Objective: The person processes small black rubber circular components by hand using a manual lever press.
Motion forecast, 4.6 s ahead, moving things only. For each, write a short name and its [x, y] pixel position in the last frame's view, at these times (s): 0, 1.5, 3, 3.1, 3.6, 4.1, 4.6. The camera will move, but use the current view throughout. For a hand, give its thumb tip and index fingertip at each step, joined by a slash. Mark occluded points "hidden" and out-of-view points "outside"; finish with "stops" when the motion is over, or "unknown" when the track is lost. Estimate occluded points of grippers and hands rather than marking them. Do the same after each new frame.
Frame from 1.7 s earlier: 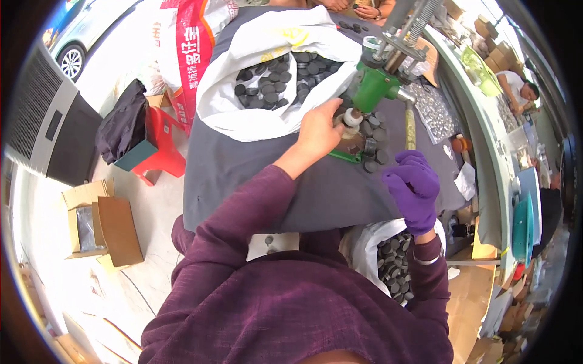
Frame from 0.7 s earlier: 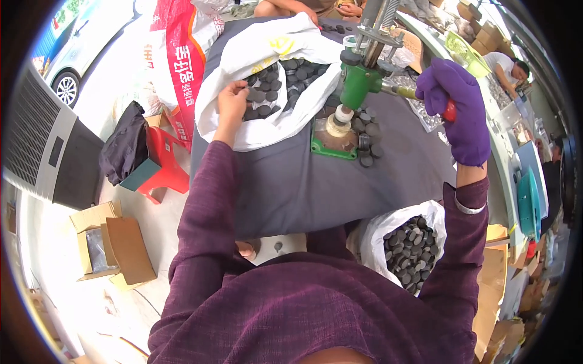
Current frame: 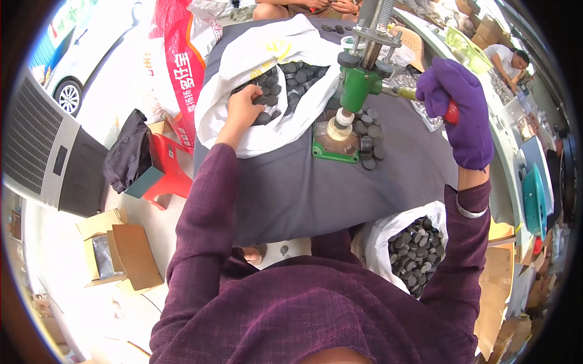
small stack of black rubber discs: [258, 100] [257, 20] [245, 27] [247, 28] [256, 29] [258, 26] [256, 41]
left hand: [262, 109]/[259, 94] [249, 18]/[255, 16] [236, 22]/[230, 22] [235, 23]/[232, 22] [233, 33]/[249, 25] [245, 25]/[246, 22] [231, 40]/[247, 36]
right hand: [441, 68]/[423, 75] [440, 81]/[433, 106] [467, 78]/[460, 110] stops

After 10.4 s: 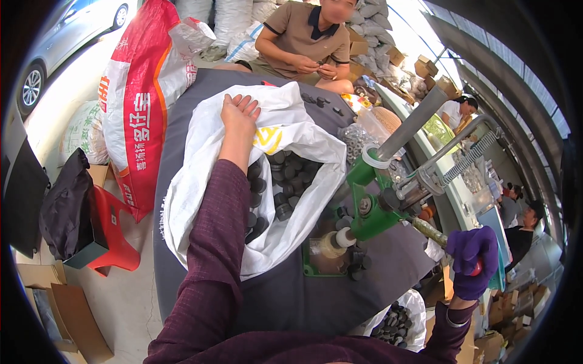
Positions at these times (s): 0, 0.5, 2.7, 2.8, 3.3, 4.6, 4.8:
press lever with red knob: [432, 233] [432, 233] [450, 235] [436, 238] [436, 244] stops
black rubber disc: hidden hidden hidden hidden [263, 216] [303, 252] [297, 265]
right hand: [494, 238]/[474, 257] [494, 239]/[474, 257] [482, 227]/[467, 220] [477, 218]/[459, 215] [479, 223]/[459, 225] [475, 219]/[457, 231] [473, 220]/[456, 226]

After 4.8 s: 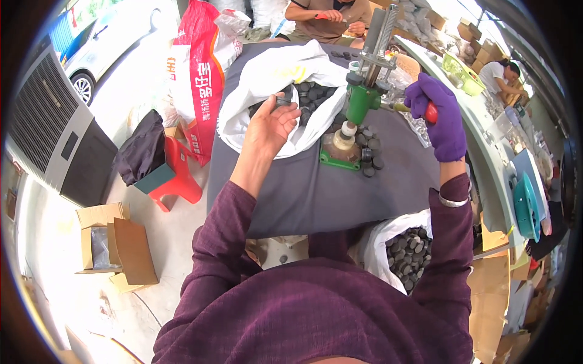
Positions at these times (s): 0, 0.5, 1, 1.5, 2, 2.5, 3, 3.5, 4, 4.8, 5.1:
press lever with red knob: [402, 107] [400, 108] [401, 108] [400, 106] [396, 130] [403, 105] [408, 101] [401, 107] [393, 128] [404, 98] [404, 100]
black rubber disc: [283, 102] [311, 164] [334, 141] [343, 136] [345, 135] [348, 134] [348, 134] hidden hidden hidden hidden
black rubber disc: hidden hidden hidden hidden hidden hidden [332, 133] [345, 136] [346, 134] [346, 134] hidden
black rubber disc: hidden hidden hidden hidden hidden hidden hidden hidden hidden [314, 118] [341, 134]
left hand: [271, 96]/[282, 97] [309, 176]/[309, 164] [333, 150]/[327, 124] [345, 145]/[331, 116] [348, 144]/[334, 114] [283, 119]/[278, 114] [328, 142]/[326, 134] [343, 143]/[335, 122] [305, 123]/[304, 116] [312, 128]/[303, 118] [341, 148]/[333, 136]
right hand: [426, 83]/[413, 91] [424, 75]/[409, 87] [427, 84]/[411, 89] [431, 84]/[414, 96] [385, 167]/[386, 166] [424, 87]/[410, 86] [433, 64]/[419, 79] [426, 96]/[412, 102] [388, 166]/[385, 165] [433, 58]/[416, 68] [439, 63]/[420, 75]

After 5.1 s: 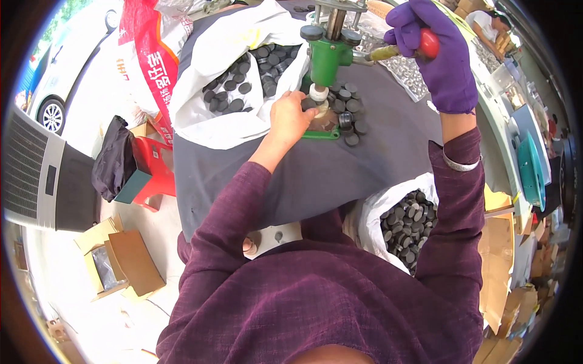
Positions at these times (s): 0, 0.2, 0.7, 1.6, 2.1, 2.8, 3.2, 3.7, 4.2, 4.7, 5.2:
press lever with red knob: [385, 53] [387, 56] [375, 90] [380, 58] [381, 57] [383, 57] [383, 61] [375, 87] [387, 53] [381, 59] [372, 83]
black rubber disc: [308, 105] [319, 102] [315, 100] [315, 100] [315, 100] hidden hidden hidden hidden hidden hidden
black rubber disc: hidden hidden hidden hidden hidden [308, 105] [320, 101] [317, 101] [317, 101] hidden hidden
black rubber disc: hidden hidden hidden hidden hidden hidden hidden hidden [241, 98] [317, 100] [310, 104]
left hand: [316, 115]/[305, 102] [324, 110]/[309, 102] [288, 95]/[285, 86] [220, 102]/[214, 96] [226, 98]/[221, 95] [313, 116]/[301, 102] [326, 109]/[310, 99] [255, 96]/[253, 87] [249, 101]/[239, 95] [319, 111]/[307, 102] [235, 101]/[230, 98]
right hand: [430, 2]/[406, 17] [412, 4]/[391, 26] [367, 143]/[368, 142] [421, 30]/[398, 29] [426, 34]/[401, 29] [426, 19]/[398, 34] [423, 43]/[402, 31] [372, 138]/[371, 140] [422, 7]/[402, 25] [427, 33]/[399, 51] [377, 131]/[373, 136]

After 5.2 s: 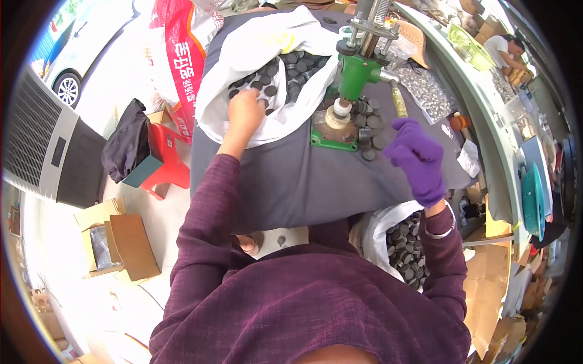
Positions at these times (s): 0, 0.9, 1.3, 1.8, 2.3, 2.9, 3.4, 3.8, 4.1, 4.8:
press lever with red knob: [399, 104] [417, 72] [413, 83] [403, 108] [415, 82] [417, 79] [401, 108] [405, 91] [415, 76] [413, 76]
black rubber disc: hidden hidden hidden hidden [259, 108] [343, 115] [341, 114] [343, 115] [343, 115] hidden
black rubber disc: hidden hidden hidden hidden hidden hidden hidden hidden [242, 101] [334, 116]
left hand: [261, 101]/[257, 98] [330, 122]/[326, 108] [343, 123]/[334, 113] [332, 115]/[326, 100] [257, 113]/[255, 107] [341, 125]/[333, 115] [339, 122]/[331, 104] [239, 107]/[238, 104] [245, 107]/[236, 102] [339, 127]/[330, 115]
right hand: [397, 148]/[394, 153] [463, 25]/[440, 35] [454, 63]/[427, 70] [392, 156]/[391, 159] [453, 59]/[431, 51] [459, 42]/[432, 58] [393, 154]/[393, 160] [433, 105]/[419, 116] [452, 36]/[432, 54] [458, 35]/[435, 46]

